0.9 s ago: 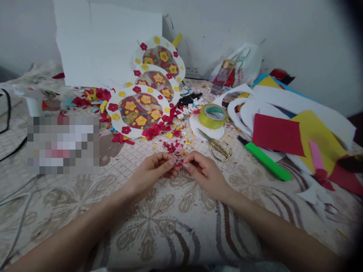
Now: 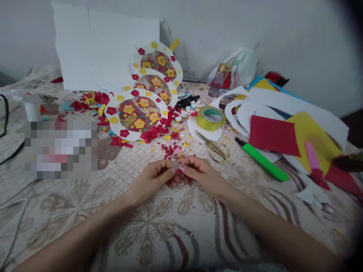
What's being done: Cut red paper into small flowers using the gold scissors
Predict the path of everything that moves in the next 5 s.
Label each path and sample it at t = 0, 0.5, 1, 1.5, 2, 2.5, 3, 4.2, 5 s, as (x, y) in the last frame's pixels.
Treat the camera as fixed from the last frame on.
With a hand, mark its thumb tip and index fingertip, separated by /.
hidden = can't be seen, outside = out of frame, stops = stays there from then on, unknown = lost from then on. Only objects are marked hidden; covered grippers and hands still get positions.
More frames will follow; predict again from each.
left hand: (180, 170)/(178, 177) (179, 168)/(177, 176) (178, 168)/(176, 176) (178, 171)/(178, 173) (177, 171)/(176, 175) (178, 169)/(176, 172) (178, 173)/(177, 168) (179, 173)/(178, 171) (178, 172)/(177, 174)
right hand: (180, 166)/(181, 171) (180, 169)/(181, 170) (180, 173)/(180, 171) (180, 171)/(181, 171) (184, 172)/(181, 167) (185, 171)/(180, 170) (185, 171)/(180, 171) (183, 173)/(180, 173) (181, 170)/(183, 172)

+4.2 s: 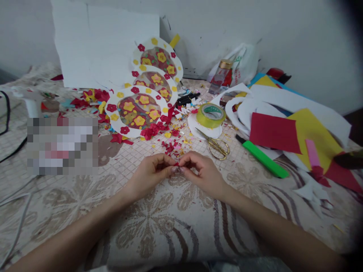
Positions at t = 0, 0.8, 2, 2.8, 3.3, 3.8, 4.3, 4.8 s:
right hand: (183, 170)/(180, 169) (181, 166)/(182, 168) (183, 170)/(181, 169) (183, 170)/(177, 171) (183, 169)/(179, 170) (185, 173)/(173, 166) (183, 166)/(178, 166) (181, 165)/(183, 169)

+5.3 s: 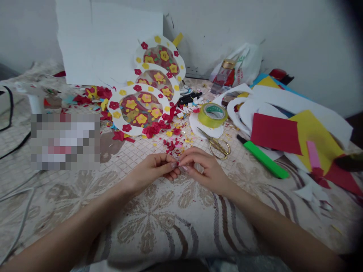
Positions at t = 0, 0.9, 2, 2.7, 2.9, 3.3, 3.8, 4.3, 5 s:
left hand: (178, 165)/(178, 167) (179, 169)/(180, 172) (180, 170)/(180, 172) (182, 172)/(180, 175) (181, 169)/(180, 172) (180, 171)/(180, 175) (180, 169)/(181, 173) stops
right hand: (186, 168)/(181, 168) (187, 167)/(181, 168) (183, 168)/(182, 164) (180, 166)/(184, 169) (181, 161)/(183, 166) (183, 168)/(183, 170) (183, 165)/(182, 168) stops

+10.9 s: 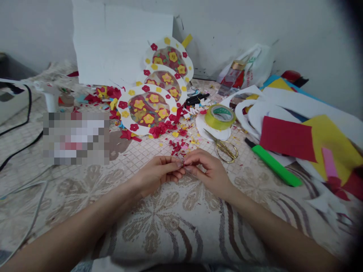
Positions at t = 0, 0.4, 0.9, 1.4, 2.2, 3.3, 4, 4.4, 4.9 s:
left hand: (184, 164)/(184, 168) (185, 166)/(184, 169) (185, 166)/(185, 171) (186, 166)/(187, 169) (187, 171)/(187, 171) stops
right hand: (189, 167)/(186, 166) (190, 165)/(188, 169) (187, 165)/(187, 168) (187, 163)/(189, 167) (187, 166)/(188, 167) (186, 163)/(189, 168) (188, 162)/(189, 168) (187, 162)/(189, 168) (189, 158)/(189, 169)

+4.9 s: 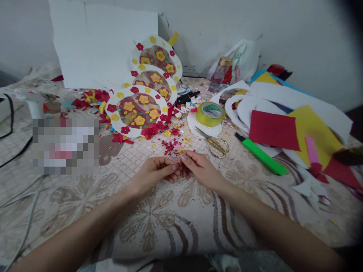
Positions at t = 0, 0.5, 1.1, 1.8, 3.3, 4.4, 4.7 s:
small red paper piece: (179, 162) (177, 163) (175, 162) (169, 153) (166, 150) stops
gold scissors: (213, 142) (213, 142) (213, 142) (209, 135) (187, 167) stops
left hand: (179, 167)/(179, 171) (179, 167)/(179, 170) (177, 164)/(176, 168) (171, 155)/(170, 158) (167, 153)/(166, 154) (168, 155)/(167, 158) (169, 157)/(168, 158)
right hand: (180, 157)/(181, 167) (178, 162)/(181, 166) (189, 151)/(189, 158) (210, 140)/(209, 139) (180, 175)/(191, 174) (184, 175)/(200, 177) (185, 174)/(199, 177)

